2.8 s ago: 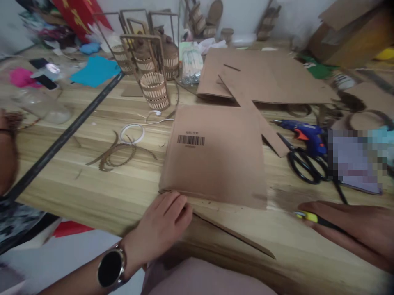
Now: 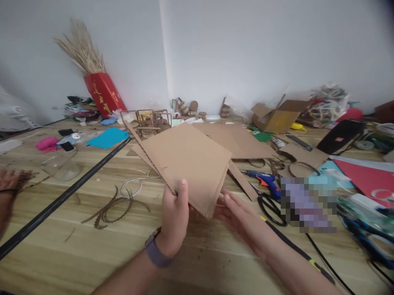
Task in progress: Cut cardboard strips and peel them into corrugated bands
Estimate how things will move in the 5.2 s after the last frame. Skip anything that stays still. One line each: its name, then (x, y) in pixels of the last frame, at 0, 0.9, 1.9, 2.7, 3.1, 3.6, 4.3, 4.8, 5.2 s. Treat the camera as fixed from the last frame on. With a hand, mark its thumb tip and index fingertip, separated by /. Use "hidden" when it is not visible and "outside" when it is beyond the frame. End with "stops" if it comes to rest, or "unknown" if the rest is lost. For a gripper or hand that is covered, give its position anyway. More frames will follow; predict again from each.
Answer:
black and yellow utility knife: (292, 245) (292, 245) (292, 245) (262, 244) (249, 244) (242, 248) (248, 246) (254, 242) (259, 243)
cardboard sheet with barcode: (188, 164) (203, 166) stops
narrow cardboard strip: (147, 154) (194, 177) (187, 194) (199, 185) (207, 188) stops
left hand: (186, 178)/(183, 175) (205, 202)/(212, 203) (210, 214)/(213, 214) (211, 227)/(215, 219) (212, 224)/(214, 226) (210, 227)/(215, 219) (214, 225)/(216, 218) (215, 224)/(217, 219) (214, 224)/(215, 224)
right hand: (223, 192)/(214, 187) (209, 228)/(210, 240) (218, 234)/(213, 229) unknown

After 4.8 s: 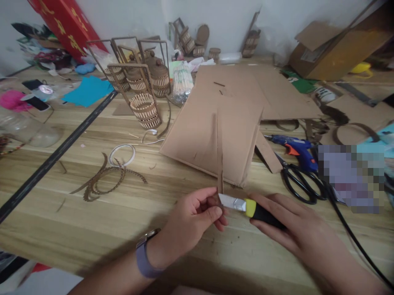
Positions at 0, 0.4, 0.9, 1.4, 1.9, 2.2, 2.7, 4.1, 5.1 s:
black and yellow utility knife: (268, 216) (274, 220) (261, 227) (268, 220) (263, 220) (272, 212) (261, 222) (263, 219) (271, 221)
narrow cardboard strip: (220, 160) (217, 160) (221, 157) (223, 158) (226, 160) (227, 161) (226, 160) (230, 163) (232, 167)
left hand: (229, 211)/(229, 198) (226, 209)/(227, 205) (228, 214)/(233, 207) (229, 212)/(232, 209) (232, 216)/(231, 208) (233, 217)/(235, 211) (233, 217)/(231, 203) (233, 220)/(232, 208) (237, 215)/(232, 220)
right hand: (257, 219)/(245, 196) (258, 220)/(247, 199) (250, 228)/(239, 206) (257, 223)/(245, 201) (252, 221)/(243, 200) (261, 214)/(251, 194) (251, 225)/(241, 202) (253, 220)/(242, 199) (259, 224)/(246, 201)

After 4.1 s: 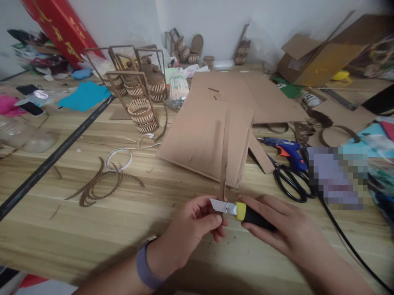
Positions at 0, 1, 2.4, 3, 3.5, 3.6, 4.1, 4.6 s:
black and yellow utility knife: (257, 219) (265, 220) (268, 220) (259, 220) (267, 218) (257, 223) (263, 214) (264, 214)
narrow cardboard strip: (225, 165) (226, 168) (215, 169) (218, 167) (214, 166) (215, 167) (218, 169) (221, 175)
left hand: (228, 220)/(227, 208) (231, 214)/(227, 220) (227, 211)/(217, 219) (228, 211)/(221, 217) (224, 209)/(216, 217) (225, 210)/(219, 216) (226, 212)/(216, 219) (227, 214)/(218, 220)
right hand: (248, 220)/(237, 199) (253, 223)/(241, 201) (255, 219)/(245, 198) (248, 220)/(237, 198) (253, 217)/(243, 196) (247, 221)/(237, 199) (250, 215)/(240, 195) (251, 216)/(240, 197)

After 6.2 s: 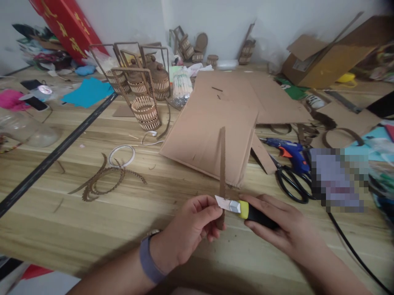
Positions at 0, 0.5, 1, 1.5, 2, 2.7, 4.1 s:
black and yellow utility knife: (260, 217) (263, 215) (263, 209) (256, 218) (259, 217) (279, 191) (290, 213)
narrow cardboard strip: (222, 178) (226, 180) (226, 180) (227, 180) (228, 182) (217, 178) (214, 170)
left hand: (228, 208)/(220, 215) (229, 211)/(220, 218) (228, 213)/(218, 220) (229, 214)/(225, 217) (229, 215)/(225, 219) (223, 210)/(213, 215) (230, 212)/(222, 200)
right hand: (247, 219)/(237, 199) (249, 217)/(239, 197) (253, 210)/(243, 192) (245, 219)/(235, 199) (247, 219)/(236, 200) (263, 193)/(264, 181) (269, 233)/(257, 221)

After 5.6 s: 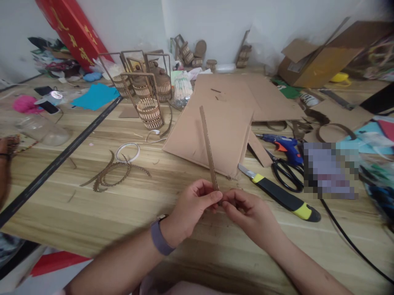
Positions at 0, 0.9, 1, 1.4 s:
narrow cardboard strip: (209, 156) (325, 176) (325, 179) (228, 188)
left hand: (228, 193)/(217, 193) (208, 183)/(205, 163) (216, 187)/(211, 171) (248, 220)/(243, 234)
right hand: (221, 202)/(219, 208) (279, 192)/(267, 179) (264, 195)/(254, 179) (230, 197)/(216, 183)

